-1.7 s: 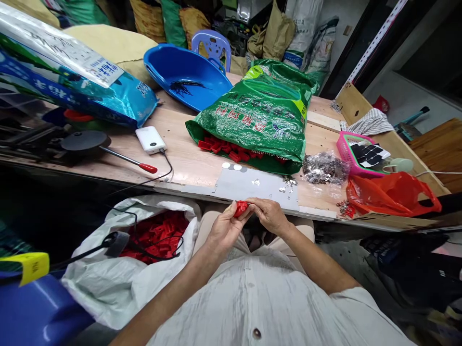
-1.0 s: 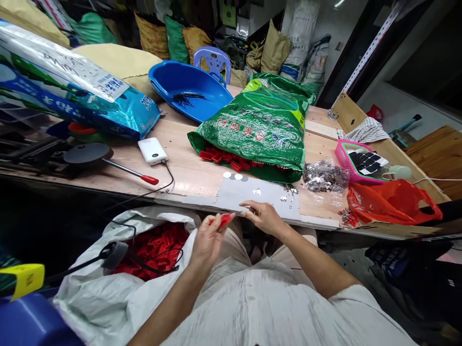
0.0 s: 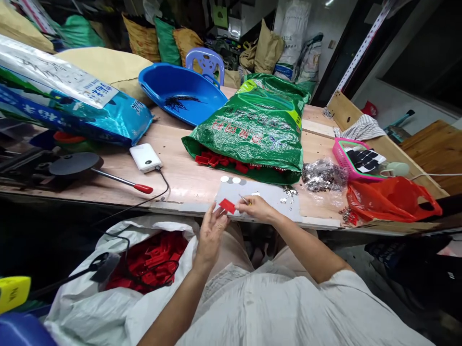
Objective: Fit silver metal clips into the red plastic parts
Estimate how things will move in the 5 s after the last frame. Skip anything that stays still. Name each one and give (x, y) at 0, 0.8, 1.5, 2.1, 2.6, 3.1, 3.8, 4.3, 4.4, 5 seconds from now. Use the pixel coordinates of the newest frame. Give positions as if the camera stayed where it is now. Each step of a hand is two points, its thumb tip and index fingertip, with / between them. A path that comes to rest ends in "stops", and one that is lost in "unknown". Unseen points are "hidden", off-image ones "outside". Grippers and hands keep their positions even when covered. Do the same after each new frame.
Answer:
red plastic part: (227, 206) (251, 230) (249, 227) (254, 232) (255, 235) (254, 235) (255, 236) (253, 230) (254, 230) (245, 223)
small yellow-handled screwdriver: (245, 200) hidden hidden hidden hidden hidden (269, 220) (272, 220) (273, 220) (266, 199)
left hand: (226, 217)/(219, 204) (253, 226)/(252, 216) (246, 223)/(251, 215) (251, 224)/(253, 224) (254, 225)/(254, 230) (252, 225)/(252, 230) (256, 224)/(259, 226) (259, 236)/(258, 225) (259, 238)/(258, 226) (247, 228)/(244, 215)
right hand: (234, 204)/(237, 209) (284, 199)/(281, 198) (276, 204)/(274, 205) (260, 222)/(257, 224) (263, 225)/(257, 229) (263, 225)/(258, 227) (260, 231)/(266, 226) (259, 227)/(261, 220) (260, 229)/(261, 220) (260, 205)/(258, 202)

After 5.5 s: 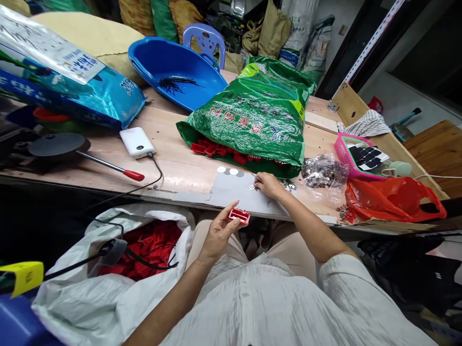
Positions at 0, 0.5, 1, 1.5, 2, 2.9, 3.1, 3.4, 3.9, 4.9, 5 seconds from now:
red plastic part: (240, 217) (239, 208) (246, 212) (245, 212) (246, 213) (243, 200) stops
small yellow-handled screwdriver: (257, 179) (264, 199) (264, 206) hidden hidden (259, 206) (256, 207) (254, 207) stops
left hand: (241, 218)/(238, 203) (242, 213)/(239, 198) (248, 215)/(248, 201) (245, 213)/(245, 199) (246, 213)/(246, 199) (248, 208)/(248, 196) stops
right hand: (258, 185)/(256, 185) (252, 206)/(254, 203) (251, 213)/(256, 211) (255, 219)/(249, 220) (256, 219)/(250, 220) (257, 209)/(253, 205) (256, 209)/(252, 207) stops

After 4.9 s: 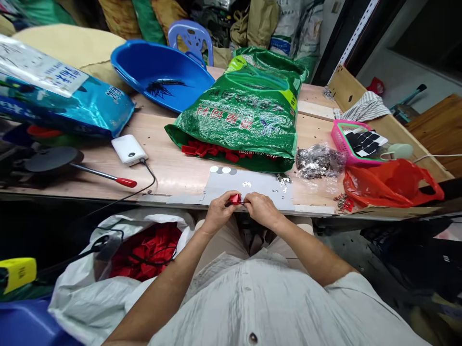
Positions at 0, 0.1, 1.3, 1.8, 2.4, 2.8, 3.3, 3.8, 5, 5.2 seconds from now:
red plastic part: (235, 199) (235, 200) (232, 213) hidden hidden hidden hidden hidden hidden hidden
red plastic part: hidden hidden hidden hidden (263, 165) (258, 170) (247, 212) (244, 210) (242, 219) (244, 221)
small yellow-handled screwdriver: (244, 203) (244, 203) hidden (269, 167) (268, 171) (267, 173) (259, 212) hidden hidden hidden
left hand: (241, 205)/(240, 195) (240, 205)/(239, 196) (228, 208)/(226, 213) (159, 233)/(151, 230) (202, 216)/(195, 209) (238, 206)/(235, 194) (250, 215)/(252, 204) (245, 216)/(243, 196) (239, 214)/(248, 205) (241, 215)/(250, 207)
right hand: (246, 204)/(244, 204) (247, 204)/(244, 203) (242, 207)/(234, 208) (268, 172)/(270, 164) (265, 165)/(264, 163) (259, 177)/(259, 177) (250, 215)/(249, 215) (275, 190)/(272, 190) (251, 210)/(246, 211) (252, 212)/(245, 213)

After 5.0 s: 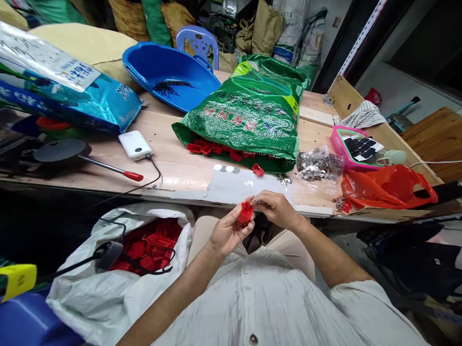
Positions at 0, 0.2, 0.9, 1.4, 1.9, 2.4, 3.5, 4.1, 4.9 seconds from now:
red plastic part: (245, 214) (247, 216) (248, 218) (250, 211) (246, 214) (241, 214) (236, 208) (237, 201) (242, 210)
small yellow-handled screwdriver: hidden hidden (261, 202) (263, 200) (265, 205) (260, 207) (258, 181) (261, 189) hidden
left hand: (243, 209)/(251, 201) (244, 210)/(253, 204) (246, 211)/(253, 199) (247, 207)/(251, 199) (250, 222)/(248, 209) (243, 220)/(241, 209) (239, 212)/(233, 201) (239, 204)/(236, 191) (245, 215)/(245, 199)
right hand: (254, 205)/(249, 206) (255, 208)/(249, 209) (255, 212)/(258, 208) (256, 208)/(260, 205) (253, 213)/(253, 206) (250, 216)/(249, 209) (258, 183)/(254, 183) (254, 192)/(251, 192) (249, 220)/(249, 220)

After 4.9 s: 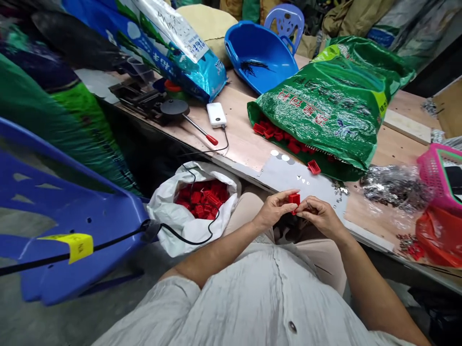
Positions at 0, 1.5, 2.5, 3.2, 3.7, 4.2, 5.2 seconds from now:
red plastic part: (294, 201) (288, 183) (289, 185) (289, 187) (291, 197) (289, 198) (270, 194)
small yellow-handled screwdriver: hidden (304, 191) (296, 192) (304, 196) hidden hidden (288, 195)
left hand: (298, 207)/(299, 192) (292, 191)/(292, 180) (292, 192)/(295, 184) (295, 194)/(295, 185) (287, 189)/(291, 191) (285, 190)/(291, 192) (267, 187)/(266, 191)
right hand: (298, 212)/(297, 213) (302, 193)/(297, 187) (298, 193)/(293, 193) (305, 199)/(298, 193) (299, 202)/(292, 191) (299, 203)/(292, 192) (284, 200)/(284, 192)

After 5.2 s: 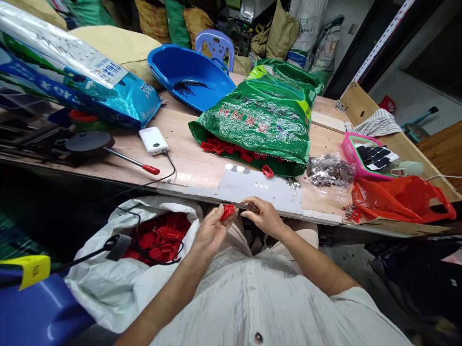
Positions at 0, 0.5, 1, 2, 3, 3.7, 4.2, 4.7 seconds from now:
red plastic part: (268, 171) (268, 171) (268, 171) (257, 192) (250, 210) (243, 217) (244, 215) (244, 204)
small yellow-handled screwdriver: (246, 207) (247, 210) (254, 203) (267, 192) (301, 192) (300, 195) (292, 199) (275, 201)
left hand: (224, 206)/(223, 209) (229, 208)/(230, 211) (171, 221)/(160, 220) (250, 213)/(245, 197) (254, 214)/(246, 205) (248, 219)/(245, 207) (256, 221)/(246, 209) (255, 211)/(250, 199)
right hand: (243, 213)/(242, 206) (236, 214)/(238, 212) (289, 194)/(287, 193) (260, 195)/(261, 197) (298, 195)/(297, 196) (294, 197)/(296, 198) (284, 202)/(286, 200) (268, 204)/(267, 203)

